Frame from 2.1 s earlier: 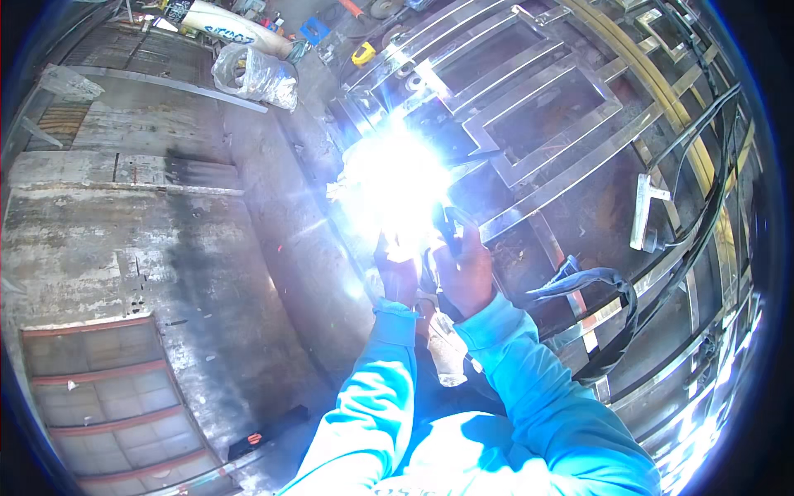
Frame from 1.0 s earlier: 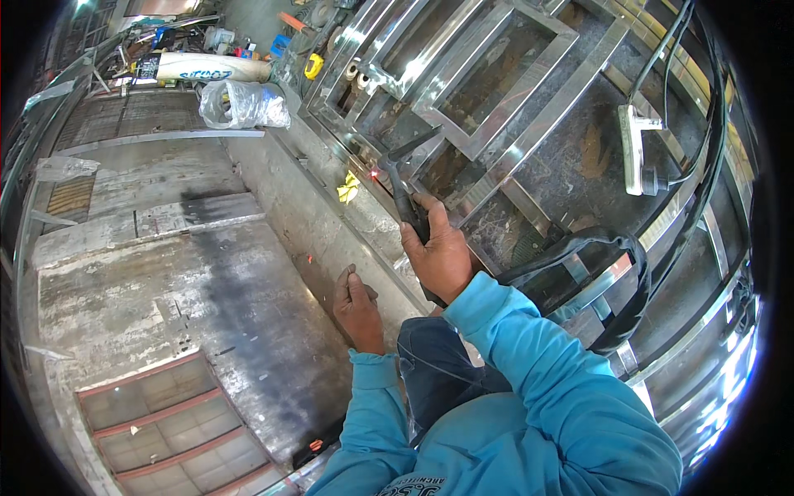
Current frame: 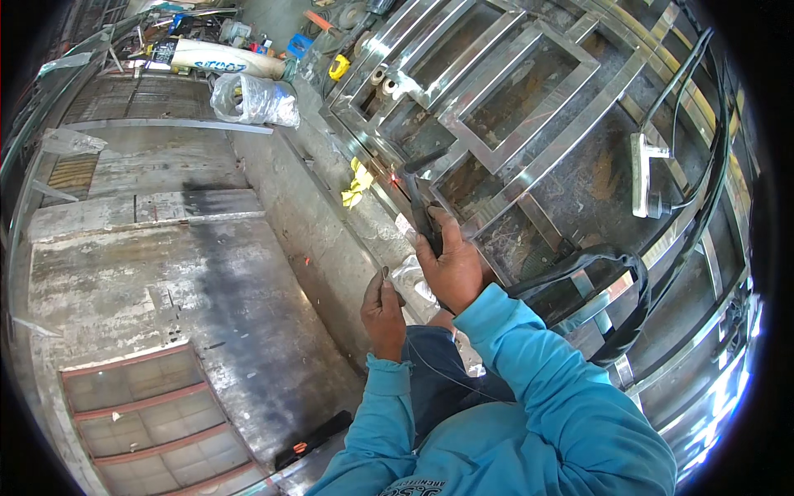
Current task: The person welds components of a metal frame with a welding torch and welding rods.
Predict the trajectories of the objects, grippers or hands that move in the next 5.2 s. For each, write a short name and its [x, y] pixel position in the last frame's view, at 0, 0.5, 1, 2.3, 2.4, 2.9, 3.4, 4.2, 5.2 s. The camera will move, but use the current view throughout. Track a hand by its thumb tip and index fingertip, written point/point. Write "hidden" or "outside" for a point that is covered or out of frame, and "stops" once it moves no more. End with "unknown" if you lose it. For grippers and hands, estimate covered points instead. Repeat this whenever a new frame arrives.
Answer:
black TIG welding torch: [421, 211] [424, 212] [429, 207] [434, 211] [436, 211] [435, 210] [436, 209] stops
thin welding filler rod: [383, 270] [402, 236] [393, 217] [398, 219] [398, 220] [398, 219] [394, 235] [401, 217] [404, 221]
left hand: [387, 282]/[386, 268] [402, 247]/[398, 233] [395, 225]/[394, 212] [395, 230]/[399, 219] [399, 226]/[401, 216] [399, 223]/[398, 210] [395, 242]/[394, 232] [403, 226]/[402, 215] [401, 229]/[398, 215]
right hand: [422, 239]/[434, 210] [424, 238]/[442, 206] [432, 239]/[445, 208] [436, 240]/[446, 208] [437, 239]/[449, 207] [437, 238]/[448, 207] [436, 236]/[449, 207] [440, 234]/[453, 206] [445, 240]/[452, 211]

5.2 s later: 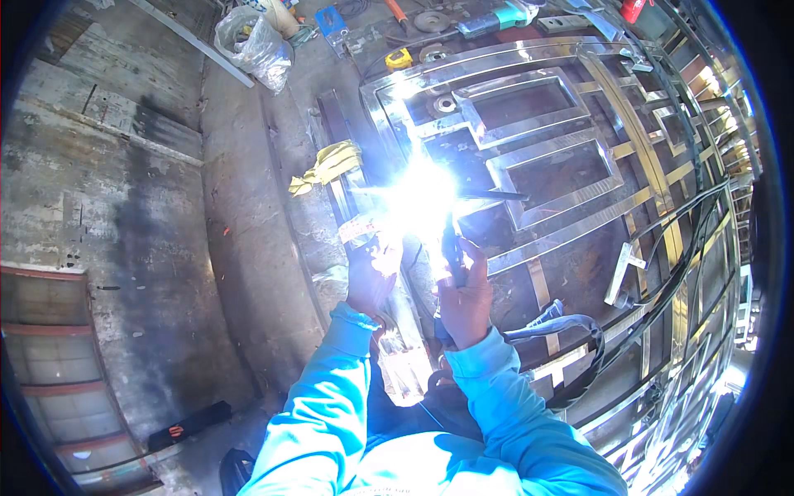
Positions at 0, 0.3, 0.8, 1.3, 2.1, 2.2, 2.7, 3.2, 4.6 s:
black TIG welding torch: [452, 241] [454, 239] [466, 239] [490, 240] [500, 246] [502, 246] [491, 246] [509, 262] hidden
thin welding filler rod: [397, 237] [402, 227] [389, 240] [301, 336] [327, 338] [327, 340] [330, 353] [330, 350] hidden
left hand: [391, 243]/[393, 229] [400, 237]/[399, 225] [388, 249]/[387, 238] [301, 324]/[302, 317] [330, 336]/[330, 326] [331, 341]/[331, 328] [334, 355]/[337, 345] [334, 357]/[335, 347] [326, 220]/[332, 206]
right hand: [445, 271]/[460, 247] [444, 268]/[465, 246] [447, 265]/[470, 243] [441, 265]/[466, 242] [441, 262]/[466, 241] [441, 262]/[466, 241] [433, 264]/[455, 239] [435, 261]/[463, 237] [581, 247]/[612, 237]

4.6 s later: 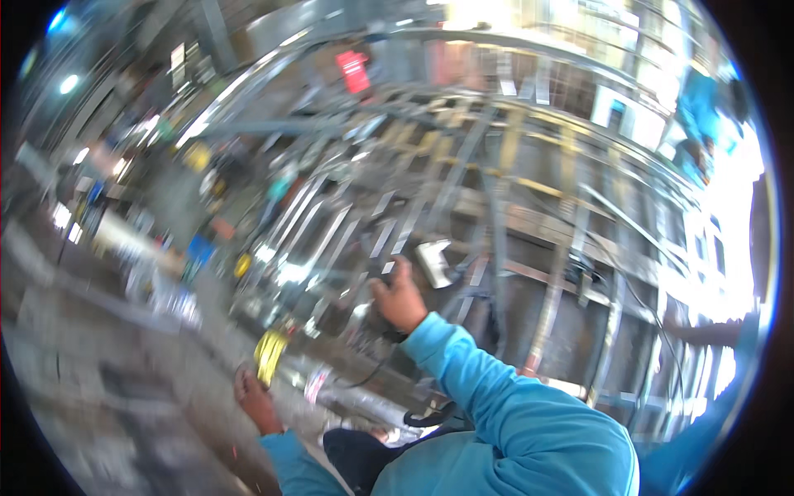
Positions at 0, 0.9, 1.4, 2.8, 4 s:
black TIG welding torch: [386, 267] [466, 308] [437, 390] [458, 370] [458, 370]
left hand: [254, 371]/[255, 363] [214, 361]/[216, 352] [310, 371]/[313, 351] unknown
right hand: [377, 283]/[398, 257] [459, 346]/[469, 323] [423, 426]/[432, 399] outside outside

